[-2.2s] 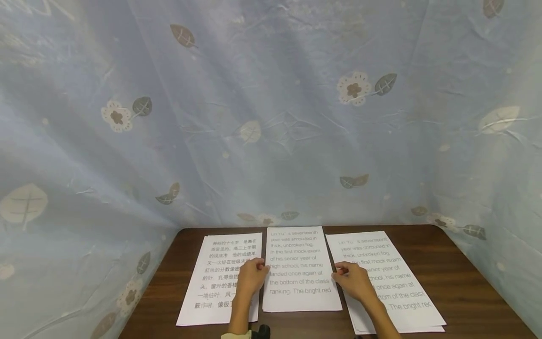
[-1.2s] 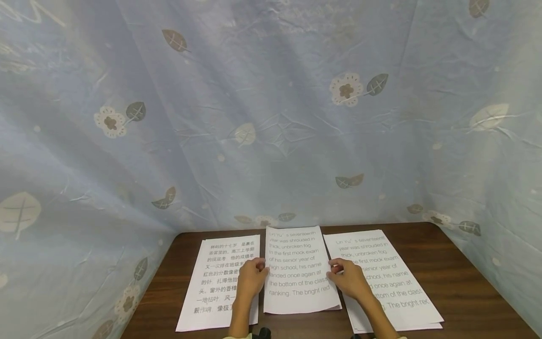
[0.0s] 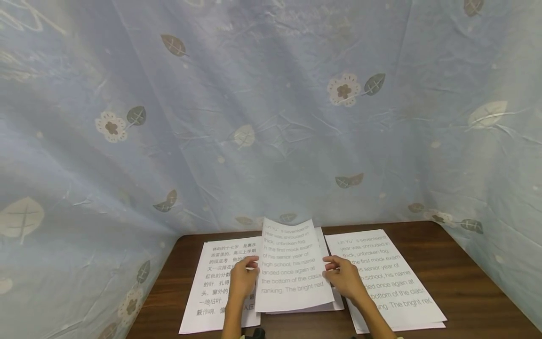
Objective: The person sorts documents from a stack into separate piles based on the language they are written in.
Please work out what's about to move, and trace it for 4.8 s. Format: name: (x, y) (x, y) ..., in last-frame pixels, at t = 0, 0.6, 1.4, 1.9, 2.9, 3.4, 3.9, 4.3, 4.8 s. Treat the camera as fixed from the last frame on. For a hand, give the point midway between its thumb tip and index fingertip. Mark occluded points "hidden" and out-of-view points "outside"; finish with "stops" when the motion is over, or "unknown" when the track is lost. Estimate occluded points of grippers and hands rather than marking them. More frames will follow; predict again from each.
white sheet with English text: (292, 266) (278, 266) (298, 266) (326, 264) (361, 269) (375, 270) (378, 272) stops
left hand: (257, 262) (245, 263) (266, 263) (290, 262) (325, 267) (337, 268) stops
right hand: (322, 266) (310, 267) (328, 265) (357, 264) (395, 270) (409, 271) (410, 272) (411, 273) (416, 271)

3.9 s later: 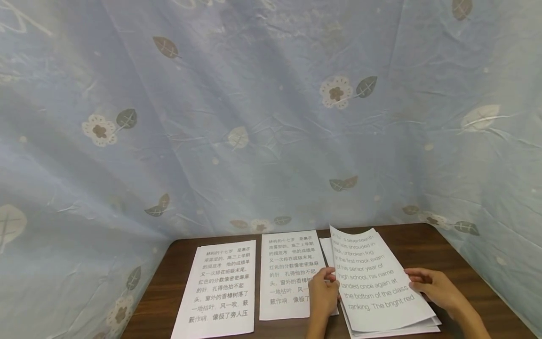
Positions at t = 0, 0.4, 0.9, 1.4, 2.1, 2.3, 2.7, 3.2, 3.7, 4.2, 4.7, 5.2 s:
left hand: (336, 273) (336, 275) (333, 273) (317, 268) (301, 267) (290, 265) (277, 264) (264, 262) (259, 266) stops
right hand: (405, 275) (406, 277) (411, 274) (393, 268) (361, 267) (353, 267) (341, 266) (328, 265) (326, 266) (324, 272) stops

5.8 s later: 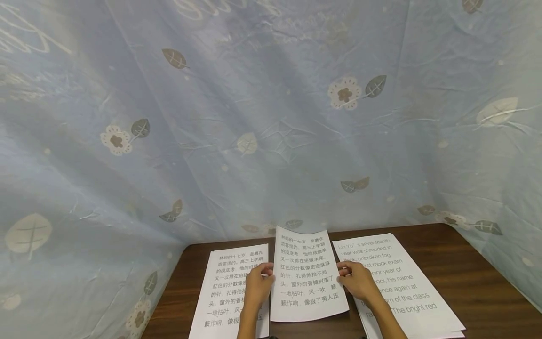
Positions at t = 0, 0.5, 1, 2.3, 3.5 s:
white sheet with Chinese text: (306, 274) (300, 273) (287, 274) (256, 282) (237, 285)
left hand: (273, 269) (267, 269) (254, 272) (224, 280) (203, 286)
right hand: (336, 271) (331, 271) (319, 272) (285, 280) (269, 287)

